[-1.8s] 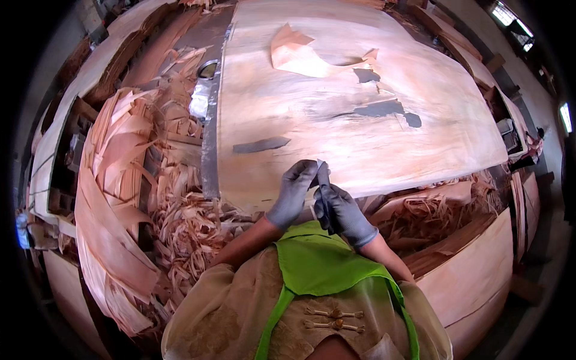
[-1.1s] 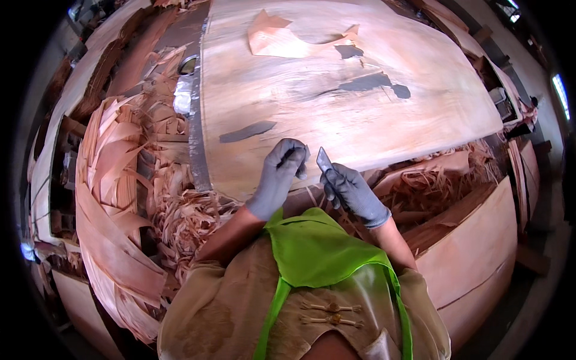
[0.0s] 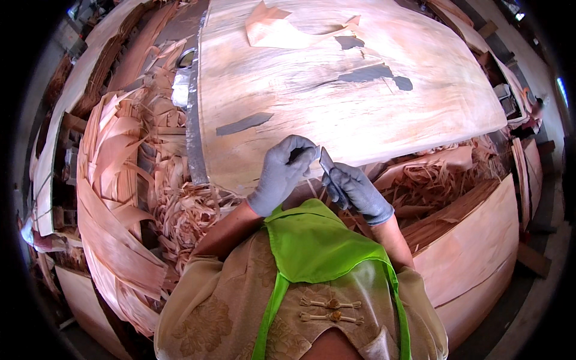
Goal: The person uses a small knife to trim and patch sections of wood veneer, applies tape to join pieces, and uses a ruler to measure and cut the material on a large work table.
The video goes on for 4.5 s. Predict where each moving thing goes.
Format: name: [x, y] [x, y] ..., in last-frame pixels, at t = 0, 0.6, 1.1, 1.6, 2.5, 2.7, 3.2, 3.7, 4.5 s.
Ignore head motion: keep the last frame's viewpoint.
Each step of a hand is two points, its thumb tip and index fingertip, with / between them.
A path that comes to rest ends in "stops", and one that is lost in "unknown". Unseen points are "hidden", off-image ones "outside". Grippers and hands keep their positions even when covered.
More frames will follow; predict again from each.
small knife: [329, 171] [350, 180] [334, 173] [345, 178] [370, 188] [376, 189] [374, 185] [371, 183] [353, 186]
thin wood splinter: [318, 149] hidden hidden hidden [367, 169] [371, 171] [366, 165] [366, 163] hidden
left hand: [313, 151]/[313, 152] [335, 161]/[335, 155] [323, 174]/[320, 175] [324, 194]/[324, 199] [363, 155]/[368, 152] [368, 156]/[370, 153] [363, 152]/[364, 149] [363, 150]/[366, 146] [350, 158]/[351, 159]
right hand: [334, 170]/[325, 183] [350, 169]/[347, 177] [334, 175]/[341, 186] [338, 205]/[342, 206] [372, 197]/[356, 195] [379, 199]/[362, 199] [376, 193]/[360, 194] [374, 191]/[357, 192] [354, 183]/[342, 188]

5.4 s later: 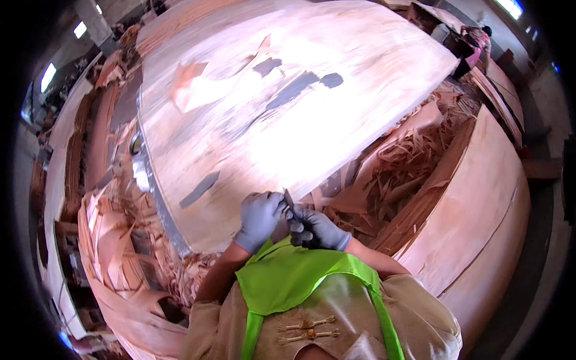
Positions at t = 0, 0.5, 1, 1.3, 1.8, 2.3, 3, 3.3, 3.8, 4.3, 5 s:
small knife: [292, 207] [321, 186] [361, 163] [377, 141] [411, 143] [403, 135] [403, 131] [412, 124] [429, 106] [430, 91] [432, 101]
curled veneer scrap: [198, 90] [198, 90] [198, 90] [198, 90] [188, 72] [191, 76] stops
large veneer sheet with holes: [292, 97] [292, 97] [292, 97] [292, 97] [292, 97] [292, 97] [292, 97] [292, 97] [322, 85] [313, 86] [306, 87]
left hand: [281, 205]/[281, 201] [306, 185]/[308, 178] [349, 167]/[351, 158] [304, 123]/[305, 103] [191, 80]/[188, 86] [262, 65]/[256, 56] [284, 81]/[281, 73] [290, 113]/[287, 108] [358, 123]/[359, 125] [360, 128]/[362, 131] [364, 130]/[369, 136]
right hand: [296, 207]/[291, 217] [324, 186]/[320, 194] [367, 165]/[361, 172] [378, 142]/[374, 147] [401, 139]/[400, 144] [398, 128]/[398, 135] [395, 127]/[393, 133] [405, 120]/[404, 126] [424, 101]/[423, 107] [426, 89]/[429, 87] [426, 102]/[429, 96]

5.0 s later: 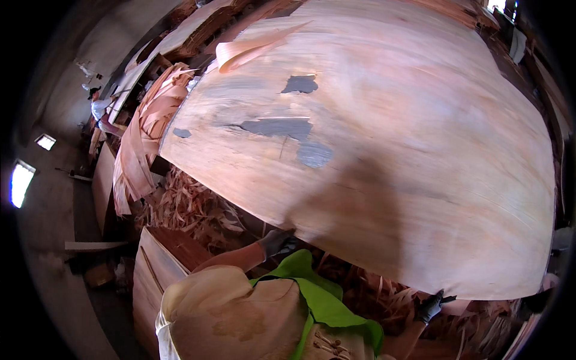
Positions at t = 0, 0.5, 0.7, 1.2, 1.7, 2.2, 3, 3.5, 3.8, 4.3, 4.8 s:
small knife: [443, 301] [439, 302] [417, 310] [387, 315] [426, 286] [434, 291] [446, 342] outside [373, 314] [417, 229] [428, 245]
large veneer sheet with holes: [378, 135] [337, 99] stops
long pink veneer piece with knot: [455, 300] [455, 300] [455, 300] [455, 300] [458, 289] [467, 288] [486, 343] [497, 314] [492, 126] [300, 72] [251, 139]
left hand: [293, 228]/[293, 237] [330, 217]/[331, 207] [347, 191]/[356, 171] [472, 232]/[488, 224] [494, 232]/[505, 226] [495, 232]/[503, 218] [467, 292]/[479, 278] [533, 263]/[542, 252] unknown
right hand: [437, 292]/[452, 293] [445, 291]/[443, 287] [418, 305]/[419, 302] [387, 308]/[385, 307] [424, 282]/[426, 279] [433, 287]/[437, 285] [443, 338]/[455, 331] outside [369, 306]/[369, 296] [436, 238]/[420, 220] [461, 185]/[455, 170]

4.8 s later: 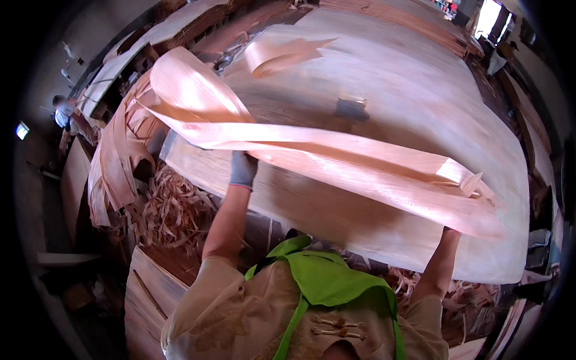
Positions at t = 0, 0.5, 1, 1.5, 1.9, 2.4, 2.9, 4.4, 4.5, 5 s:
small knife: [450, 255] [452, 265] [388, 159] [376, 154] [408, 181] [461, 60] [444, 147] [392, 172] [376, 194] [398, 209]
long pink veneer piece with knot: [320, 157] [296, 160] [311, 160] [282, 170] [274, 165] [301, 76] [248, 76] [318, 142] [318, 143] [313, 147]
left hand: [243, 140]/[250, 135] [247, 187]/[248, 179] [224, 148]/[222, 143] [199, 197]/[201, 182] [185, 190]/[183, 185] [168, 41]/[172, 33] [162, 106]/[169, 90] [204, 155]/[209, 144] [201, 156]/[206, 144] [200, 156]/[203, 149]
right hand: [475, 210]/[471, 199] [450, 256]/[451, 255] [390, 161]/[389, 145] [380, 156]/[375, 152] [404, 176]/[405, 173] [458, 59]/[461, 50] [445, 145]/[445, 133] [390, 177]/[389, 166] [375, 201]/[373, 189] [390, 206]/[391, 199]

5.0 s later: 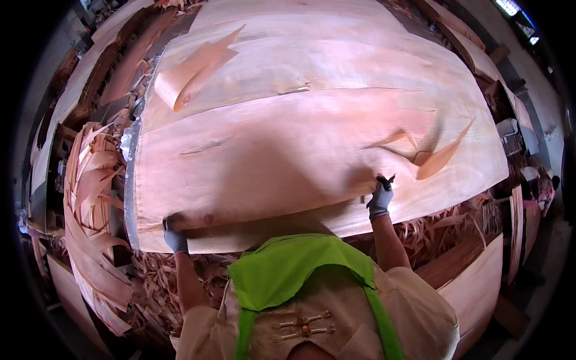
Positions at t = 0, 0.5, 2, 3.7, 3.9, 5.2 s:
small knife: [388, 183] [390, 169] [340, 99] [362, 95] [360, 97] [383, 170]
left hand: [176, 224]/[173, 215] [180, 222]/[179, 214] [162, 226]/[159, 230] [172, 209]/[175, 217] [169, 216]/[173, 224] [208, 185]/[191, 181]
right hand: [379, 182]/[378, 175] [388, 170]/[386, 165] [345, 101]/[341, 91] [363, 98]/[360, 94] [360, 99]/[355, 95] [381, 164]/[378, 168]

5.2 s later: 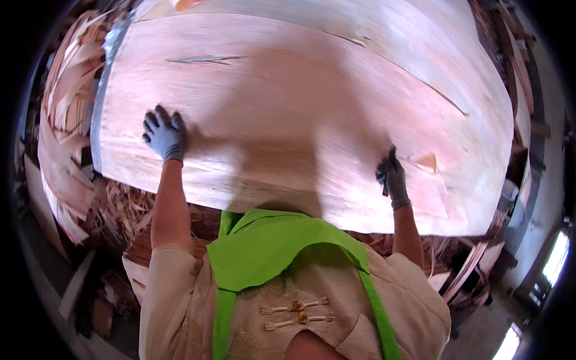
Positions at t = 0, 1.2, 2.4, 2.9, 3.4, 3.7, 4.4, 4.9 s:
small knife: [390, 165] [248, 169] [307, 200] [322, 171] [341, 180] [333, 194] [328, 192] [327, 193]
long pink veneer piece with knot: [284, 112] [284, 112] [274, 105] [272, 104] [248, 111] [248, 108] [279, 106] [272, 101]
left hand: [176, 114]/[157, 106] [109, 166]/[107, 157] [158, 69]/[162, 58] [201, 38]/[206, 24] [195, 29]/[202, 19] [135, 47]/[138, 38] [201, 28]/[206, 8] [216, 21]/[213, 16]
right hand: [391, 157]/[385, 158] [241, 164]/[242, 165] [310, 190]/[304, 188] [313, 168]/[313, 170] [333, 174]/[331, 173] [337, 181]/[331, 185] [331, 182]/[325, 184] [329, 184]/[325, 187]

